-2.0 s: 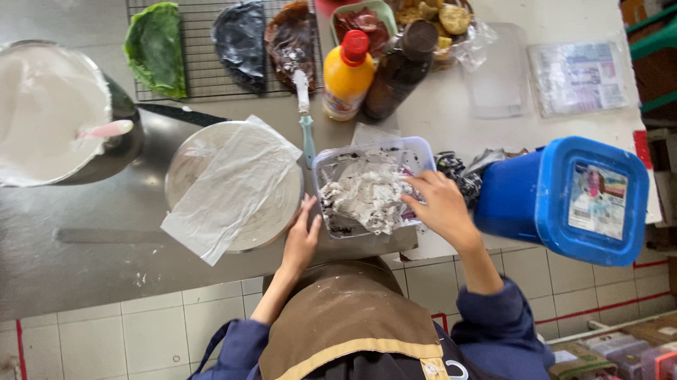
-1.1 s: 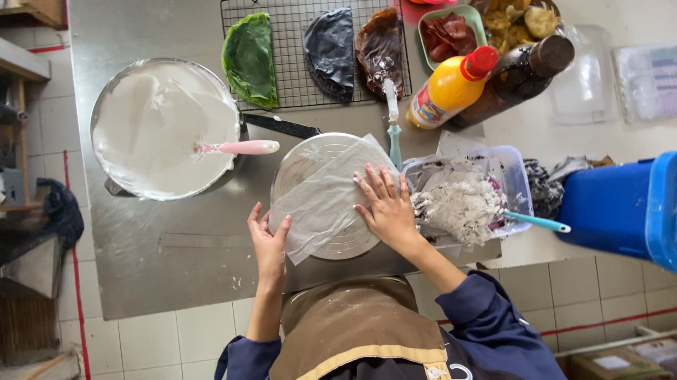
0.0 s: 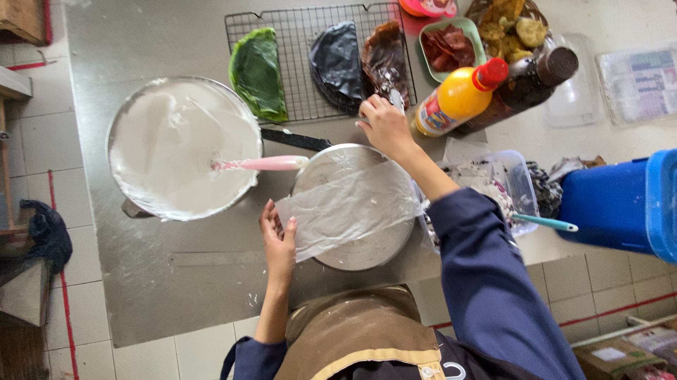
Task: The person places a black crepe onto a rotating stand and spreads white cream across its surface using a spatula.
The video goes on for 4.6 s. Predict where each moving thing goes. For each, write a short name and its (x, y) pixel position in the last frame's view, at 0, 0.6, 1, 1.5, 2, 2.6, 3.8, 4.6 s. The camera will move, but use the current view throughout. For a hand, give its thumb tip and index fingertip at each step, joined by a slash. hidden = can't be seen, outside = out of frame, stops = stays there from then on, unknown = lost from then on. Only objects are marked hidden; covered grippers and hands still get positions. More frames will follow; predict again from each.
black half-moon crepe: (336, 64) (338, 69) (353, 45) (366, 8) (360, 117) (345, 238) (306, 258) outside
clear plastic sheet: (349, 209) (347, 209) (353, 206) (354, 205) (342, 208) (342, 208) (302, 246) outside
left hand: (293, 221)/(271, 202) (282, 225)/(270, 208) (289, 220)/(278, 203) (292, 222)/(286, 207) (325, 215)/(333, 188) (326, 238)/(351, 225) (269, 251)/(253, 237) (69, 368)/(32, 360)
right hand: (357, 124)/(364, 115) (350, 85)/(353, 84) (377, 23)/(380, 25) outside (385, 77)/(388, 74) (369, 204)/(351, 199) (343, 239)/(348, 225) outside

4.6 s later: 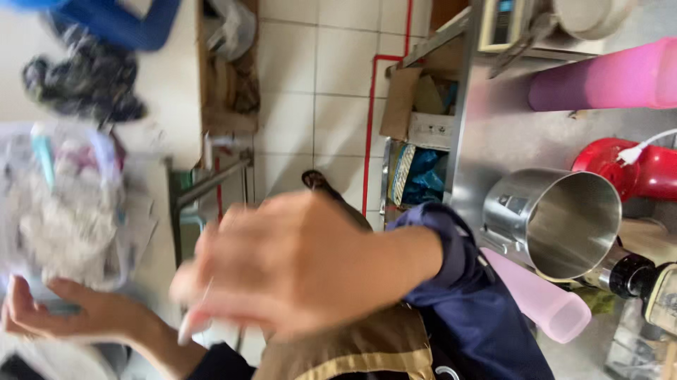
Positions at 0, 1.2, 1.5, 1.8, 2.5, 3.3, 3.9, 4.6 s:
black half-moon crepe: (17, 369) (17, 369) (280, 201) (261, 175) (254, 150) (278, 164) (288, 168) (295, 172)
clear plastic sheet: (48, 362) (48, 362) (282, 195) (264, 171) (255, 146) (275, 161) (284, 166) (293, 171)
round metal rotating cake stand: (64, 364) (64, 364) (64, 364) (267, 172) (276, 160) (304, 176) stops
left hand: (47, 285)/(21, 283) (218, 238)/(203, 229) (279, 219)/(261, 201) (268, 208)/(257, 199) (257, 184)/(253, 186) (264, 194)/(259, 197) (332, 227)/(333, 212) (419, 309)/(430, 301)
right hand: (199, 327)/(204, 295) (303, 193)/(307, 186) (323, 176)/(335, 165) (331, 176)/(340, 170) (331, 171)/(335, 170) (335, 167)/(335, 157) (343, 168)/(340, 151) (340, 175)/(337, 160)

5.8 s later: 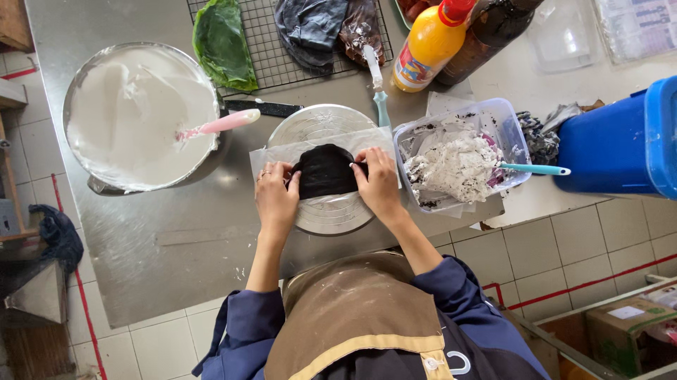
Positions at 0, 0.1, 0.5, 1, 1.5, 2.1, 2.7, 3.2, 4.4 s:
black half-moon crepe: (325, 172) (325, 172) (323, 173) (326, 174) (336, 182) stops
clear plastic sheet: (323, 168) (323, 168) (322, 170) (317, 173) (316, 176) (316, 176) (316, 176) (316, 176) (332, 178)
round metal rotating cake stand: (329, 170) (329, 170) (329, 170) (329, 170) (329, 170) (335, 170) (346, 169) (346, 169) (338, 173)
teal silicone spatula: (519, 168) (519, 168) (519, 168) (519, 168) (519, 168) (522, 171) (486, 199) (459, 208) (461, 206)
left hand: (298, 173)/(290, 170) (294, 175)/(288, 172) (281, 181)/(275, 165) (305, 191)/(291, 165) (263, 197)/(244, 191) (275, 210)/(282, 199) (392, 229)/(400, 224) (423, 205)/(422, 187) (309, 229)/(312, 217)
right hand: (354, 166)/(359, 160) (355, 163)/(359, 156) (365, 156)/(365, 145) (360, 176)/(365, 145) (430, 167)/(446, 144) (534, 177)/(541, 170) (499, 211)/(497, 199) (473, 218)/(470, 223) (464, 217)/(459, 220)

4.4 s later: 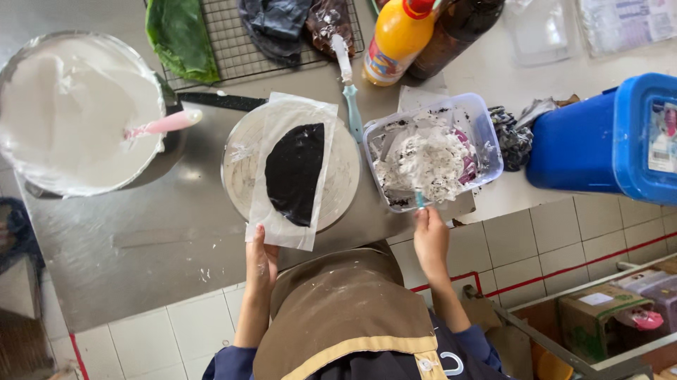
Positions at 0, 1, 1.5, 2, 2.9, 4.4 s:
clear plastic sheet: (292, 171) (293, 178) (291, 179) (293, 176) (283, 190) (302, 177)
round metal rotating cake stand: (291, 167) (287, 177) (284, 177) (287, 175) (276, 188) (295, 177)
teal silicone spatula: (420, 198) (316, 205) (329, 184) (430, 187) (417, 206) (417, 206)
offset spatula with light blue handle: (348, 88) (348, 88) (348, 88) (348, 88) (349, 92) (332, 204)
left hand: (260, 226)/(266, 213) (262, 219)/(243, 209) (258, 218)/(243, 206) (257, 215)/(243, 203) (235, 222)/(227, 212) (259, 217)/(250, 201)
right hand: (422, 210)/(417, 213) (334, 210)/(334, 206) (351, 194)/(350, 187) (436, 193)/(441, 191) (344, 119)/(354, 106) (330, 223)/(328, 214)

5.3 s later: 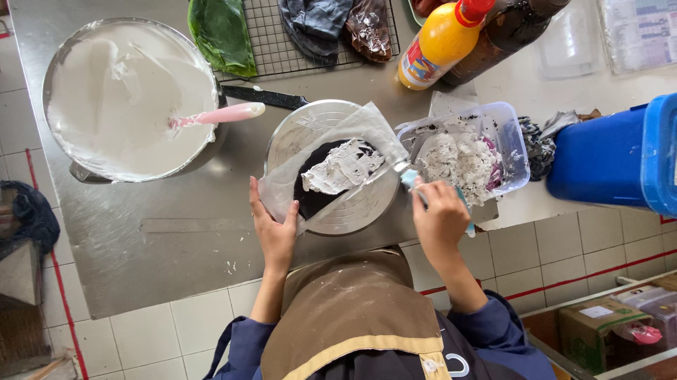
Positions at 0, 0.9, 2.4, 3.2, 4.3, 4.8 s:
offset spatula with light blue handle: (406, 173) (397, 191) (361, 222) (361, 185) (385, 165) (356, 193)
left hand: (297, 203)/(250, 179) (295, 202)/(264, 180) (284, 205)/(264, 173) (285, 206)/(265, 176) (285, 209)/(264, 179) (288, 212)/(251, 186)
right hand: (412, 193)/(418, 190) (405, 210)/(411, 204) (379, 233)/(377, 226) (376, 198)/(379, 192) (395, 179)/(402, 181) (373, 201)/(378, 200)

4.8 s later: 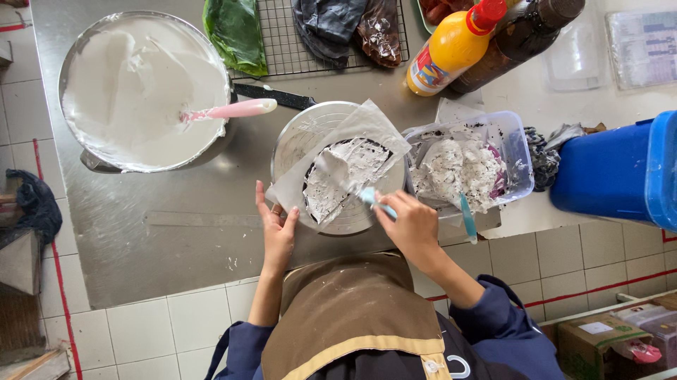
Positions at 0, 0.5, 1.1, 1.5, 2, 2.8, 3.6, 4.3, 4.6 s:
offset spatula with light blue handle: (365, 193) (358, 192) (362, 202) (358, 222) (391, 176) (359, 205) (405, 173) (401, 178) (413, 175)
left hand: (296, 209)/(260, 182) (292, 206)/(253, 179) (290, 201)/(256, 170) (289, 200)/(258, 170) (299, 213)/(284, 191) (304, 217)/(285, 195) (311, 224)/(294, 203) stops
right hand: (381, 203)/(385, 201) (373, 203)/(377, 196) (378, 219)/(379, 211) (373, 236)/(376, 227) (404, 190)/(408, 185) (374, 219)/(375, 208) (414, 186)/(424, 186) (407, 195)/(413, 193) (423, 191)/(432, 189)

